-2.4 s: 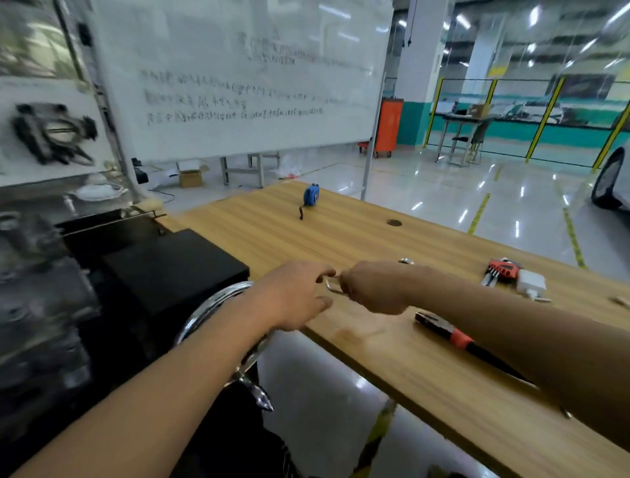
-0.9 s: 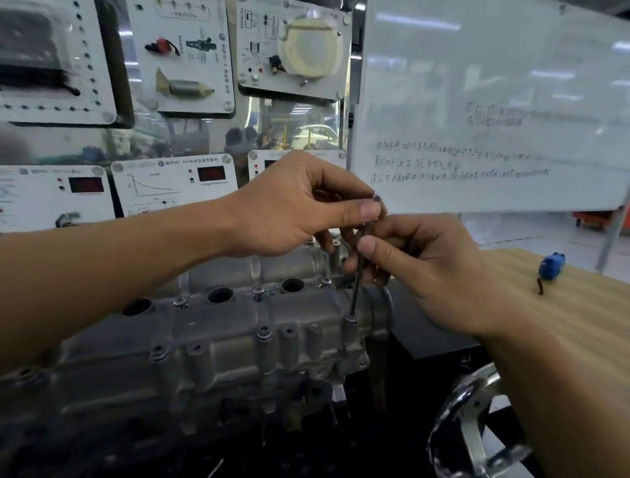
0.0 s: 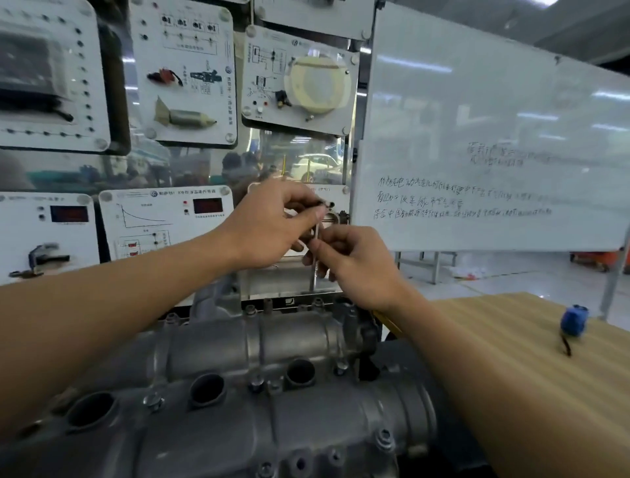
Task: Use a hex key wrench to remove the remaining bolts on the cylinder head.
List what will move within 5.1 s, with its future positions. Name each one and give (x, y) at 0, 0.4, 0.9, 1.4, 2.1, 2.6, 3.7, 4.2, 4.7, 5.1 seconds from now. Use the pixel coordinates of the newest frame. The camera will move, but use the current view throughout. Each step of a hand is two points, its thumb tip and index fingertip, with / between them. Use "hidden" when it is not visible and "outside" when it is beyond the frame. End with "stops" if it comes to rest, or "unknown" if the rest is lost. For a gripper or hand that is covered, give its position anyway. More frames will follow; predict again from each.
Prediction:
silver L-shaped hex key: (317, 246) (329, 262) (316, 252) (323, 253) (328, 256) (326, 259) (328, 255) stops
left hand: (324, 209)/(328, 217) (336, 225)/(340, 228) (322, 212)/(326, 216) (331, 218)/(338, 225) (344, 233)/(334, 239) (331, 243)/(344, 233) (335, 240)/(347, 235) (338, 244)/(337, 235) (337, 245)/(346, 232) (339, 245)/(334, 234)
right hand: (313, 242)/(309, 258) (327, 258)/(324, 269) (314, 247)/(312, 260) (321, 248)/(317, 265) (311, 262)/(326, 274) (318, 256)/(315, 270) (321, 263)/(313, 270) (321, 262)/(322, 264) (320, 258)/(310, 265) (317, 261)/(310, 267)

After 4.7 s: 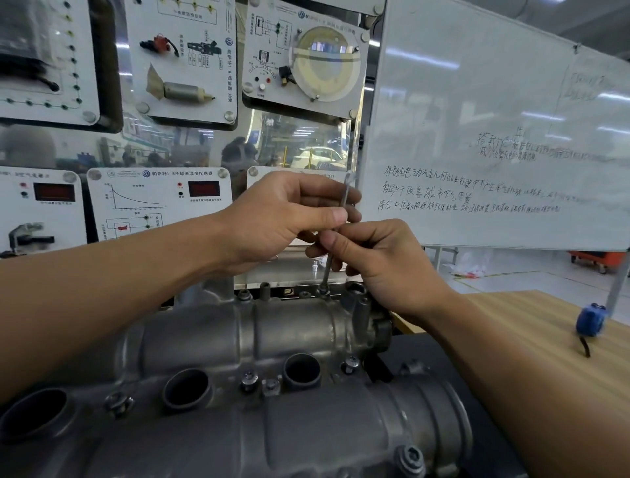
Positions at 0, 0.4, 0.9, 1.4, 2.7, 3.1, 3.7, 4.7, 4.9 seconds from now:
left hand: (347, 219)/(356, 205) (349, 218)/(343, 206) (348, 217)/(357, 208) (352, 220)/(344, 210) (349, 215)/(353, 206) (353, 218)/(336, 213) (334, 215)/(353, 209) (355, 217)/(356, 209) (358, 220)/(337, 212)
right hand: (325, 236)/(313, 243) (322, 239)/(313, 246) (323, 240)/(314, 245) (325, 239)/(322, 242) (321, 247)/(314, 253) (319, 247)/(317, 249) (327, 242)/(314, 246) (327, 246)/(320, 254) (319, 248)/(328, 257)

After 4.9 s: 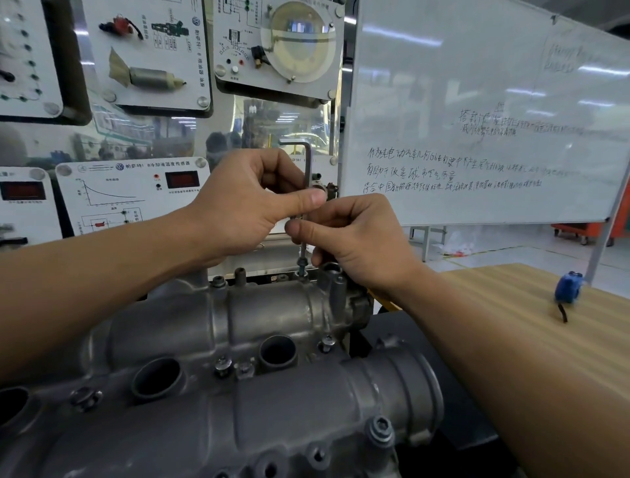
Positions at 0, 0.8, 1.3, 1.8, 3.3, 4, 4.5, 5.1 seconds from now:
silver L-shaped hex key: (305, 200) (302, 198) (305, 197) (306, 204) (217, 216) (207, 216) (214, 212) (209, 216)
left hand: (327, 197)/(306, 191) (325, 194)/(302, 185) (321, 195)/(321, 185) (312, 185)/(325, 174) (229, 201)/(232, 194) (227, 211)/(203, 201) (219, 195)/(232, 188) (221, 185)/(233, 186)
right hand: (292, 229)/(302, 238) (292, 228)/(302, 239) (299, 228)/(291, 240) (306, 226)/(292, 237) (208, 246)/(230, 269) (198, 244)/(211, 252) (204, 239)/(223, 258) (206, 237)/(225, 256)

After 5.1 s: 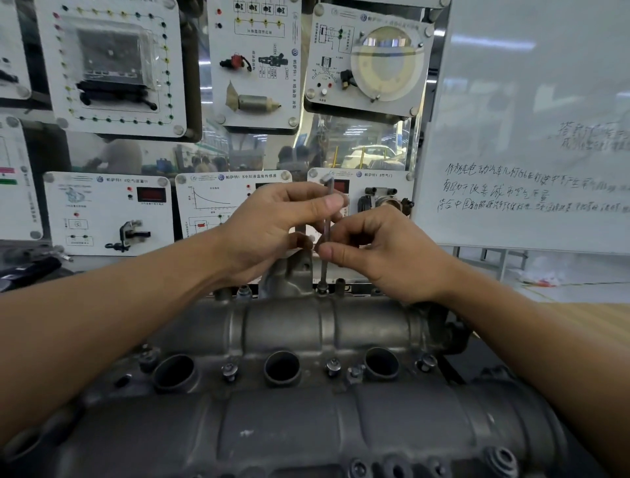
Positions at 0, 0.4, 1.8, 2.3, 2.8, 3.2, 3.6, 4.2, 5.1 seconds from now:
silver L-shaped hex key: (327, 231) (329, 226) (325, 223) (322, 225) (323, 222) (329, 222) (326, 222) stops
left hand: (344, 206)/(350, 206) (349, 214)/(338, 211) (331, 217)/(347, 214) (336, 224)/(318, 217) (338, 221)/(323, 212) (341, 210)/(352, 195) (344, 217)/(323, 205) (345, 209)/(340, 205) (350, 206)/(323, 210)
right hand: (319, 248)/(334, 266) (316, 247)/(320, 254) (324, 240)/(327, 258) (315, 243)/(317, 249) (313, 241)/(318, 253) (322, 242)/(336, 264) (316, 245)/(328, 258) (316, 244)/(322, 257) (318, 244)/(329, 259)

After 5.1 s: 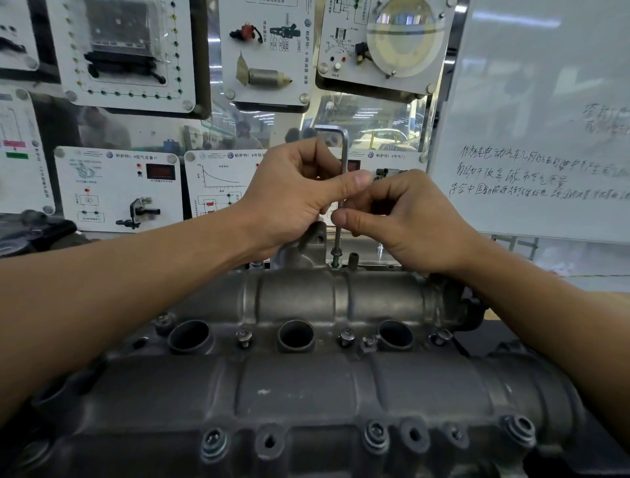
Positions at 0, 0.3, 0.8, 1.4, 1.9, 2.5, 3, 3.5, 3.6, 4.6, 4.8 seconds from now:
silver L-shaped hex key: (343, 188) (343, 189) (346, 186) (349, 185) (345, 191) (347, 188) (347, 191) (265, 181) (267, 201) (259, 199) (260, 198)
left hand: (367, 177)/(340, 180) (351, 173)/(359, 176) (357, 174)/(357, 171) (358, 182)/(362, 164) (368, 196)/(339, 179) (364, 172)/(373, 170) (355, 165)/(369, 166) (279, 166)/(282, 159) (280, 184)/(282, 180) (261, 175)/(273, 174) (263, 177)/(272, 176)
right hand: (333, 217)/(344, 232) (337, 216)/(346, 238) (339, 215)/(352, 237) (339, 214)/(352, 235) (334, 219)/(343, 227) (331, 231)/(340, 238) (340, 213)/(349, 236) (252, 202)/(272, 223) (251, 215)/(264, 230) (242, 217)/(257, 234) (238, 212)/(276, 242)

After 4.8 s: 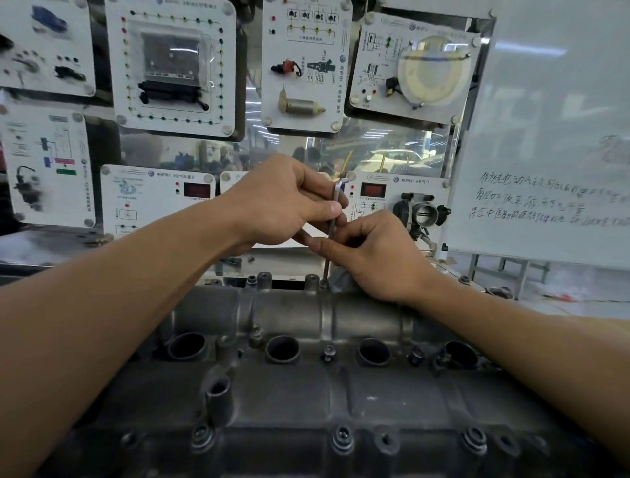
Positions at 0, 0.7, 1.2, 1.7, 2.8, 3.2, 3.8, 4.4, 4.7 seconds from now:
left hand: (337, 211)/(345, 209) (354, 165)/(360, 184) (358, 170)/(358, 170) (382, 184)/(359, 189) (364, 184)/(364, 195) (344, 176)/(357, 185) (374, 184)/(354, 188) (351, 173)/(372, 180) (358, 171)/(357, 191)
right hand: (311, 240)/(343, 268) (317, 240)/(336, 266) (318, 243)/(329, 262) (320, 240)/(337, 267) (320, 244)/(331, 264) (319, 232)/(328, 260) (317, 238)/(339, 267) (322, 236)/(330, 259) (317, 237)/(337, 265)

